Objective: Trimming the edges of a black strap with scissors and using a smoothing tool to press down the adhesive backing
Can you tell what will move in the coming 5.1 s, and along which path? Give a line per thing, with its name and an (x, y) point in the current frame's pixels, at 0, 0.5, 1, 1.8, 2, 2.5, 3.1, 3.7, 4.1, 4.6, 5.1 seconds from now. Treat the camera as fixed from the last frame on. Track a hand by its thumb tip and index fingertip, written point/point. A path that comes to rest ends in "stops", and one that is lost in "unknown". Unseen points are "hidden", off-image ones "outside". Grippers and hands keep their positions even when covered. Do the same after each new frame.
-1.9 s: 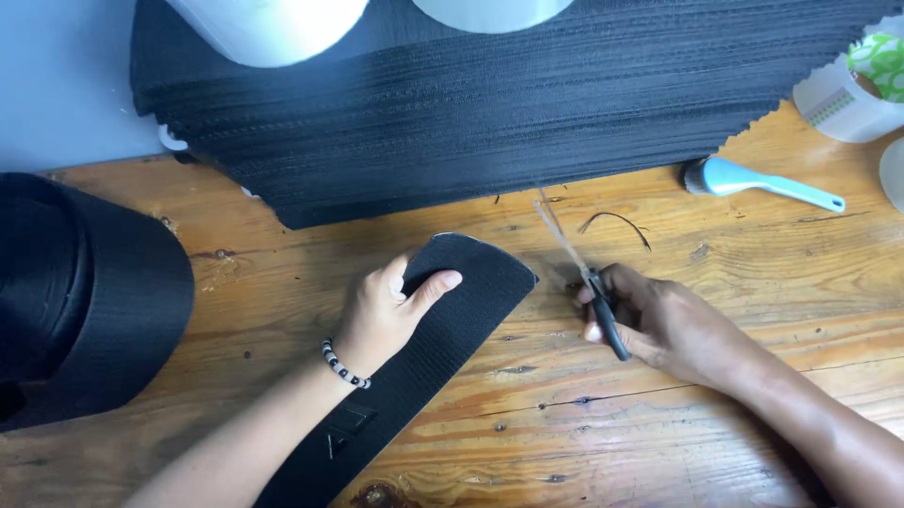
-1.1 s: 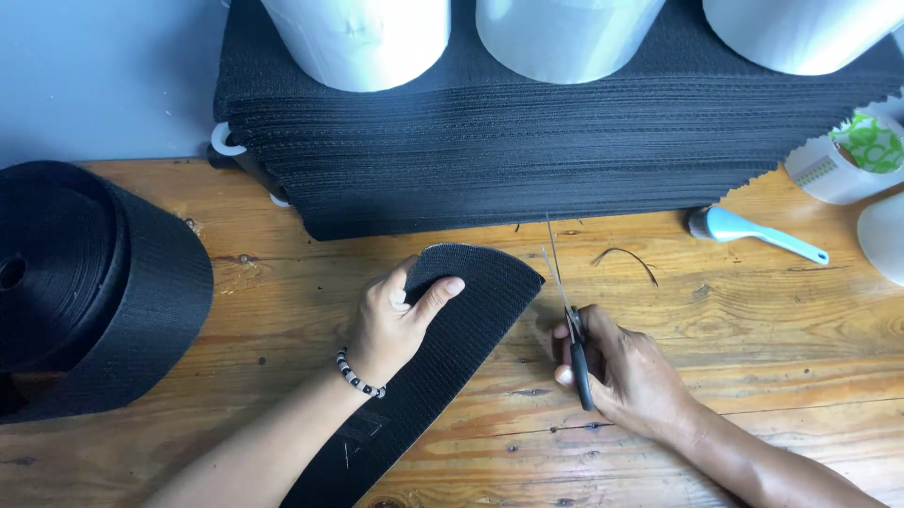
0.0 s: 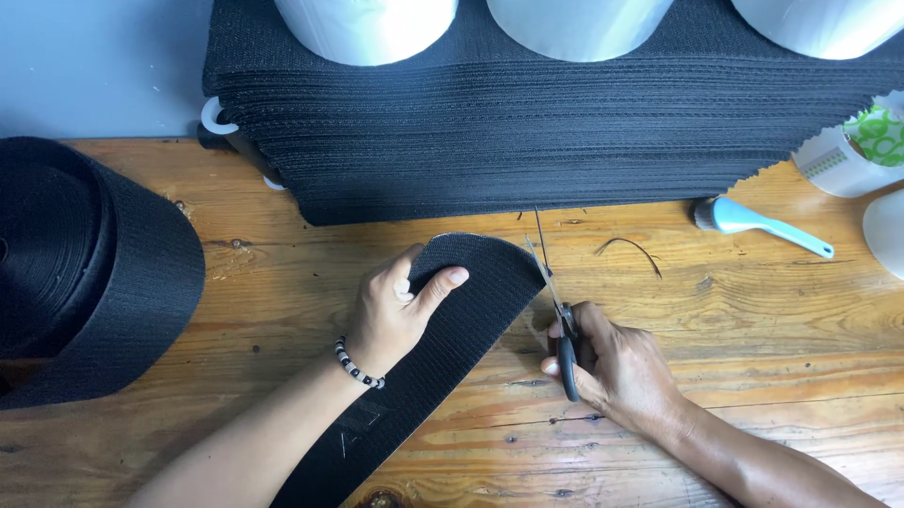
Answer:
right hand: (546, 363)/(563, 334) (546, 359)/(566, 334) (547, 360)/(558, 337) (550, 359)/(552, 341) (547, 362)/(552, 342) (547, 361)/(553, 343) (547, 359)/(557, 342) (555, 359)/(553, 348) (549, 364)/(546, 349) stops

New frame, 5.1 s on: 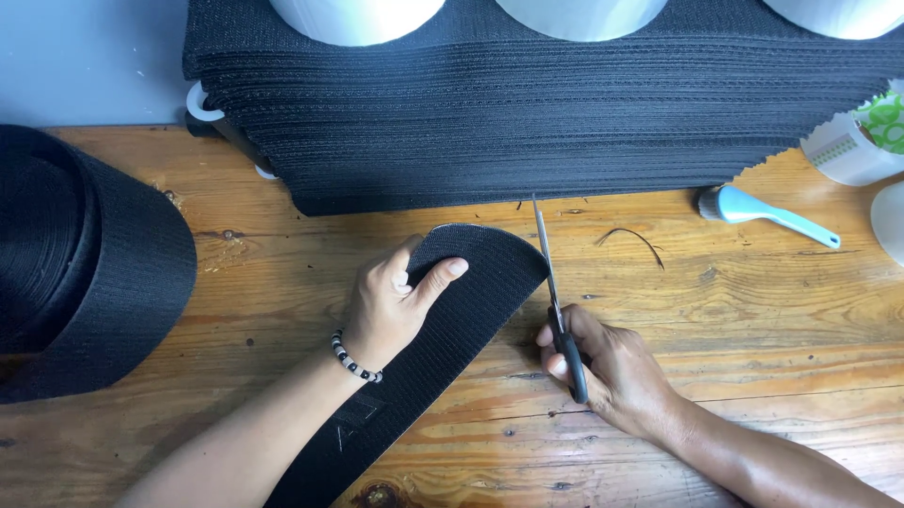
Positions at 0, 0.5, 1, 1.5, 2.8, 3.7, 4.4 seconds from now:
black-handled scissors: (557, 312) (560, 311) (560, 313) (558, 312) (589, 299) (577, 310) (577, 309)
left hand: (458, 266)/(444, 247) (460, 268)/(442, 251) (460, 268)/(443, 256) (459, 268)/(442, 251) (469, 280)/(448, 265) stops
right hand: (553, 359)/(546, 345) (548, 359)/(558, 346) (546, 360)/(560, 346) (543, 357)/(557, 342) (566, 340)/(569, 330) (570, 364)/(579, 341) (570, 368)/(586, 339)

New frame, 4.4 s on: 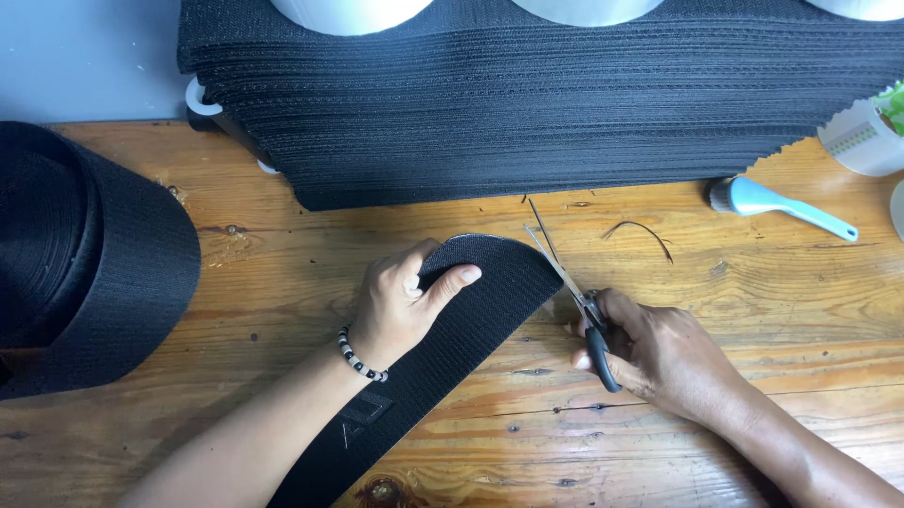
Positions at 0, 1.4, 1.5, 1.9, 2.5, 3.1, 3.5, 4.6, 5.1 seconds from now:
black strap with logo: (395, 382) (396, 384) (397, 384) (397, 384) (395, 385) (397, 384) (396, 384) (382, 394) (377, 390)
black-handled scissors: (583, 303) (600, 314) (599, 313) (596, 311) (616, 302) (617, 290) (615, 261) (658, 231) (629, 255)
left hand: (471, 275)/(446, 257) (472, 275)/(448, 261) (472, 275)/(446, 260) (472, 275)/(446, 261) (471, 274)/(446, 261) (473, 276)/(448, 259) (476, 277)/(450, 259) (464, 264)/(450, 251) (441, 241)/(442, 236)
right hand: (575, 364)/(592, 334) (601, 373)/(629, 354) (601, 372)/(629, 354) (599, 371)/(632, 356) (613, 346)/(631, 346) (618, 335)/(630, 330) (615, 311)/(647, 292) (676, 266)/(692, 238) (661, 290)/(675, 246)

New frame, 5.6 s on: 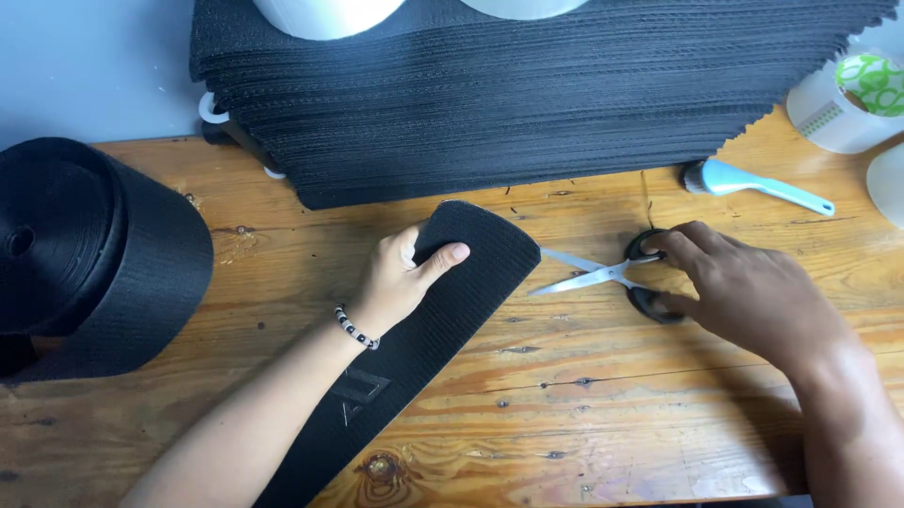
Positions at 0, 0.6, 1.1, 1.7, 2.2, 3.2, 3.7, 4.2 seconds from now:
black strap with logo: (379, 378) (426, 404) (432, 384) (521, 278) (569, 239) (524, 313) (482, 339) (442, 356)
black-handled scissors: (614, 272) (648, 307) stops
left hand: (462, 250)/(455, 241) (568, 296)/(540, 267) (518, 306)/(495, 278) (447, 320)/(441, 259) (353, 284)/(356, 261) (312, 286)/(316, 258) (429, 358)/(423, 285) (497, 316)/(485, 249)
right hand: (655, 297)/(653, 249) (592, 286)/(594, 291) (622, 252)/(652, 280) (736, 183)/(734, 197) (817, 167)/(819, 191) (749, 264)/(734, 280) (681, 259)/(659, 262) (635, 284)/(657, 303)

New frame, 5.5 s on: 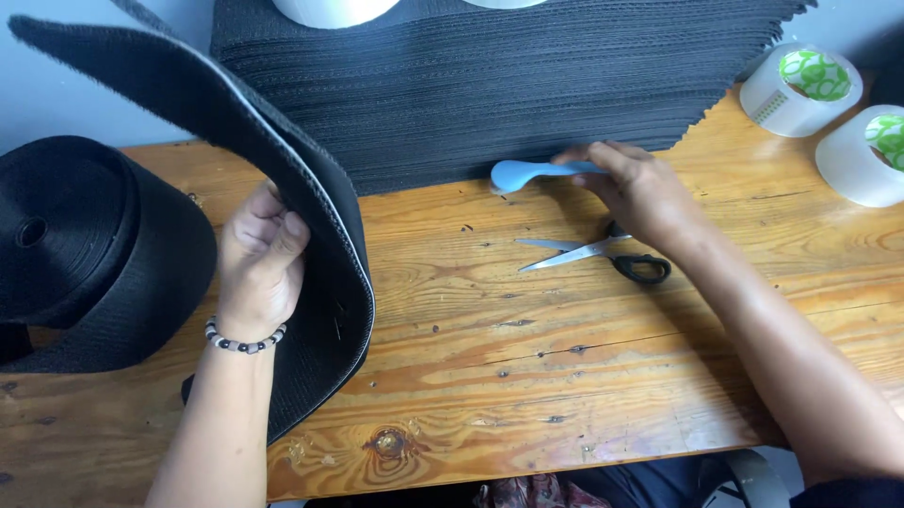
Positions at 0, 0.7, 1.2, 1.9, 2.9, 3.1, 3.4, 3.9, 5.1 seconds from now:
black strap with logo: (336, 261) (347, 265) (353, 264) (353, 269) (353, 270) (348, 272) (353, 267) (361, 268) (364, 275)
light blue brush: (544, 171) (526, 204) (551, 396) (599, 199) (640, 255) (614, 272) (512, 187) (614, 174) (594, 361)
left hand: (301, 214)/(311, 196) (313, 218)/(322, 192) (316, 226)/(325, 200) (320, 224)/(327, 197) (319, 228)/(326, 201) (317, 229)/(324, 202) (321, 223)/(331, 200) stops
right hand: (571, 185)/(565, 157) (564, 213)/(553, 200) (582, 354)/(555, 363) (648, 213)/(636, 198) (694, 267)/(695, 283) (672, 267)/(650, 269) (539, 198)/(530, 176) (645, 187)/(636, 174) (624, 336)/(604, 339)

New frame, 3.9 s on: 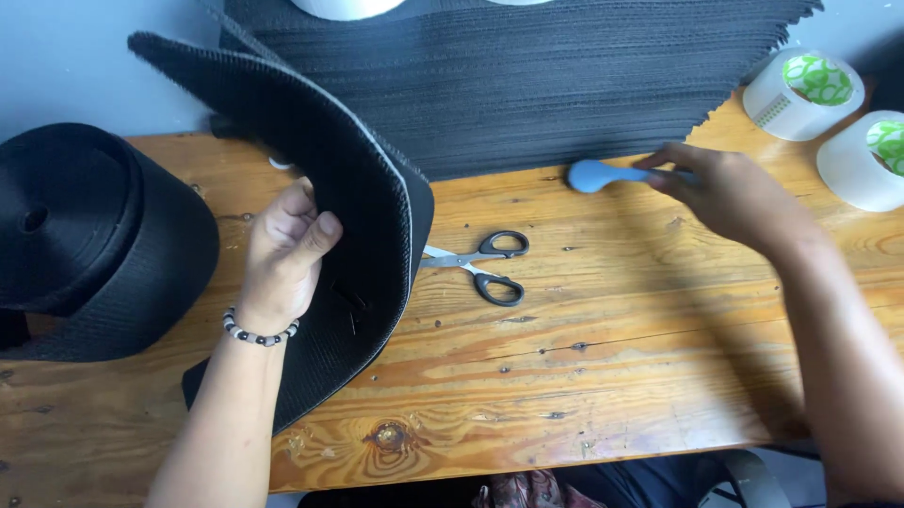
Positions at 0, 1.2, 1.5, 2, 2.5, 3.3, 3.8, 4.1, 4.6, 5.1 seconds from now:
black strap with logo: (367, 261) (372, 268) (379, 273) (376, 268) (420, 303) (459, 296) (470, 292) (473, 286) (464, 305) (478, 276)
black-handled scissors: (463, 260) (463, 260) (463, 260) (470, 256) (694, 213) (735, 177) stops
light blue brush: (621, 174) (598, 360) (510, 377) (461, 238) (682, 200) (677, 174) stops
left hand: (333, 213)/(342, 195) (336, 215)/(344, 198) (351, 212)/(358, 194) (346, 221)/(355, 199) (427, 254)/(428, 236) (513, 264)/(505, 237) (520, 247)/(514, 221) (519, 242)/(515, 221) (518, 243)/(516, 219) (467, 248)/(462, 219)
right hand: (653, 187)/(643, 175) (629, 335)/(608, 338) (537, 369)/(515, 359) (486, 274)/(488, 235) (720, 213)/(689, 190) (689, 204)/(653, 198) (636, 235)/(643, 255) (638, 233)/(650, 257) (637, 228)/(644, 247) (653, 202)/(659, 224)

